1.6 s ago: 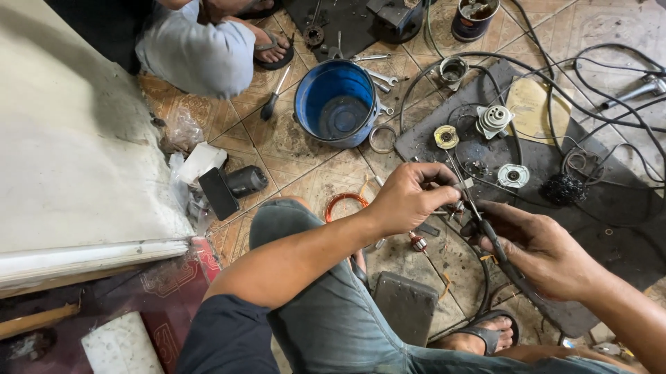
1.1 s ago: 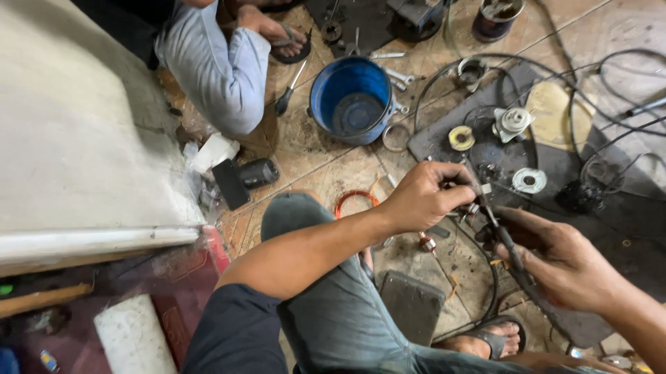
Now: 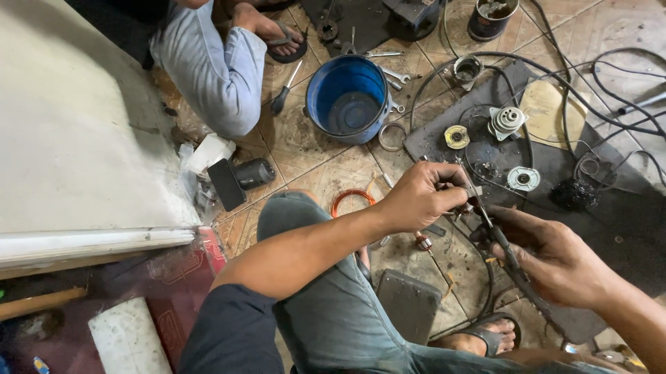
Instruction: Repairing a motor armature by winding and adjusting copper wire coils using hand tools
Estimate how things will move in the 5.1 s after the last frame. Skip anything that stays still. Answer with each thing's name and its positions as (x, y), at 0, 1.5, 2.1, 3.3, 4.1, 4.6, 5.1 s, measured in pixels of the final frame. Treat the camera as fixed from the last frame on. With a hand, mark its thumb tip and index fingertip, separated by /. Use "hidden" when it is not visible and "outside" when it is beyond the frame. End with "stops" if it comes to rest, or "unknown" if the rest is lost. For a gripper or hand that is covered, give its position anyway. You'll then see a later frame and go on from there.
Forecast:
black-handled scissors: (489, 223) (489, 222) (493, 225) (494, 221) (494, 218) (493, 217) (499, 212)
left hand: (461, 197)/(465, 203) (464, 198)/(468, 205) (465, 198)/(469, 206) (468, 193)/(472, 200) (470, 190)/(473, 195) (468, 189)/(473, 194) (475, 188)/(475, 196)
right hand: (500, 252)/(484, 217) (508, 257)/(484, 216) (507, 255)/(484, 217) (504, 253)/(487, 216) (504, 246)/(487, 215) (505, 247)/(486, 216) (510, 249)/(500, 218)

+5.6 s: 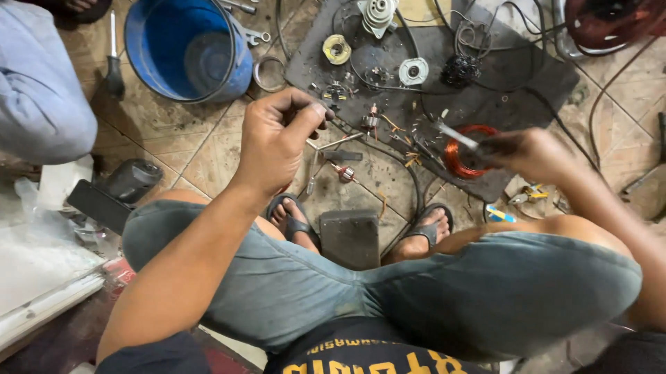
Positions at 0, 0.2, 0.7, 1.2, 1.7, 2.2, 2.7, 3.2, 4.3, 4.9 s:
black-handled scissors: (465, 141) (431, 173) (427, 188) (427, 188) (427, 188) (427, 188) hidden hidden hidden hidden
small piece of white insulation paper: (388, 135) (404, 139) (432, 145) (449, 142) (457, 131) (559, 125) outside outside outside outside
left hand: (316, 111)/(325, 116) (359, 97)/(363, 106) (428, 145)/(429, 147) (442, 145)/(446, 149) (450, 131)/(453, 133) (551, 125)/(546, 126) outside outside outside outside
right hand: (490, 160)/(487, 149) (440, 193)/(441, 185) (463, 152)/(461, 134) (456, 150)/(453, 139) (464, 140)/(464, 132) (561, 140)/(567, 130) outside outside outside outside

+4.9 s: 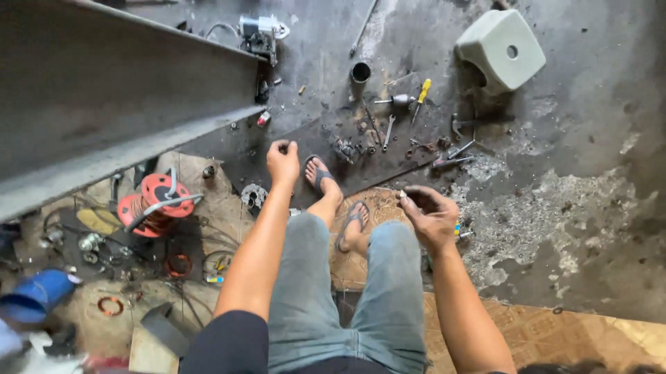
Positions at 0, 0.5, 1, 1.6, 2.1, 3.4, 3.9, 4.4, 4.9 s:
small piece of white insulation paper: (402, 194) (349, 160) hidden hidden (310, 178) (292, 189) (288, 191) (289, 193) (300, 194)
black starter brush holder assembly: (258, 45) (258, 45) (257, 108) (256, 152) (269, 153) (275, 197) (264, 195) (265, 196) (274, 192)
left hand: (292, 144)/(289, 144) (301, 120)/(288, 121) (260, 140)/(250, 137) (253, 148)/(238, 138) (260, 146)/(252, 136) (280, 213)/(273, 189) (255, 204)/(257, 191) (257, 205)/(260, 186) (271, 202)/(267, 183)
right hand: (401, 200)/(407, 190) (349, 162)/(350, 158) (322, 179)/(320, 173) (312, 180)/(309, 174) (313, 182)/(312, 177) (295, 192)/(293, 187) (289, 193)/(288, 188) (290, 195)/(289, 190) (301, 196)/(301, 190)

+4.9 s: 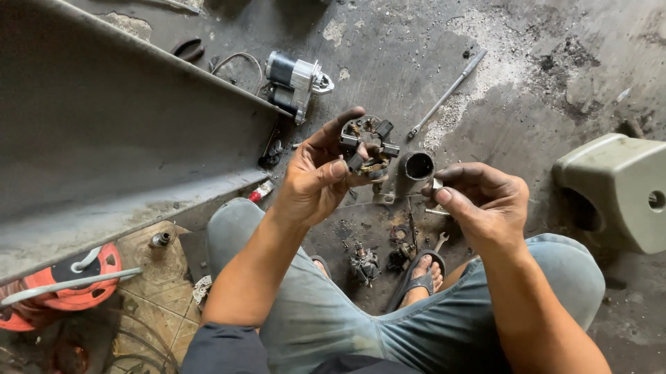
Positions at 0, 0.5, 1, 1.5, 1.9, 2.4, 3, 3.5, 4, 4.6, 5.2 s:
small piece of white insulation paper: (437, 184) (431, 163) (440, 122) (393, 90) outside outside hidden hidden hidden hidden hidden
black starter brush holder assembly: (367, 148) (363, 160) (432, 55) stops
left hand: (345, 165)/(358, 110) (365, 155)/(362, 144) (359, 162)/(345, 154) (351, 137)/(326, 130) (306, 141)/(289, 117) (197, 106)/(162, 73) (349, 192)/(330, 187) (302, 198)/(305, 206) outside outside outside
right hand: (436, 191)/(442, 175) (439, 174)/(440, 153) (447, 132)/(448, 112) (393, 98)/(400, 81) outside outside outside outside (235, 224)/(249, 218) (84, 295)/(100, 289) (69, 240)/(84, 235)

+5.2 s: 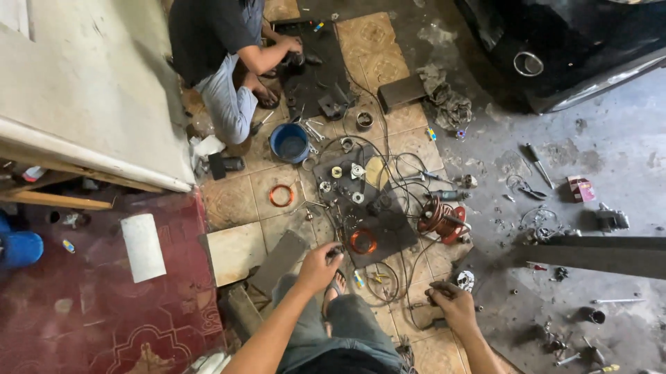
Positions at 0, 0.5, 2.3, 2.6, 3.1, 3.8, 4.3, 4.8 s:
left hand: (338, 258)/(339, 246) (340, 221)/(340, 216) (335, 199)/(331, 202) (333, 205)/(325, 210) (345, 192)/(342, 195) (355, 198)/(348, 196) (363, 189)/(363, 183) (350, 194)/(355, 180)
right hand: (433, 293)/(432, 288) (396, 237)/(399, 235) (375, 199)/(378, 198) (370, 201)/(371, 198) (374, 205)/(374, 203) (372, 208)/(372, 204) (376, 202)/(378, 200) (363, 199)/(365, 196)

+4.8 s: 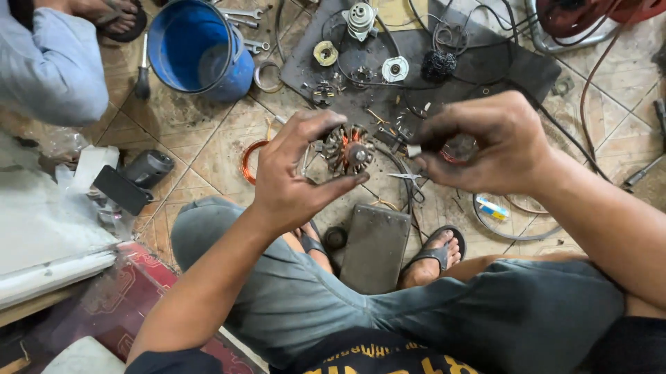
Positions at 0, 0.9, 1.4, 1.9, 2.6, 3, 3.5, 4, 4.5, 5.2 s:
small piece of white insulation paper: (413, 151) (373, 172) (374, 173) (371, 170) (364, 172) (367, 170) (377, 167) stops
motor armature with partial copper winding: (349, 150) (301, 157) (314, 167) (319, 167) (311, 160) (303, 162) (306, 165) (308, 167) (305, 159) (294, 161)
left hand: (363, 180)/(341, 120) (348, 203)/(326, 141) (345, 214)/(336, 161) (345, 213)/(338, 161) (336, 218)/(329, 156) (338, 216)/(331, 151) (344, 214)/(336, 151) (346, 215)/(336, 153) (343, 210)/(327, 151) (352, 203)/(321, 150)
right hand: (425, 162)/(425, 144) (388, 184)/(379, 167) (389, 184)/(383, 167) (386, 181)/(378, 165) (381, 180)/(369, 164) (381, 181)/(371, 164) (391, 178)/(384, 157) stops

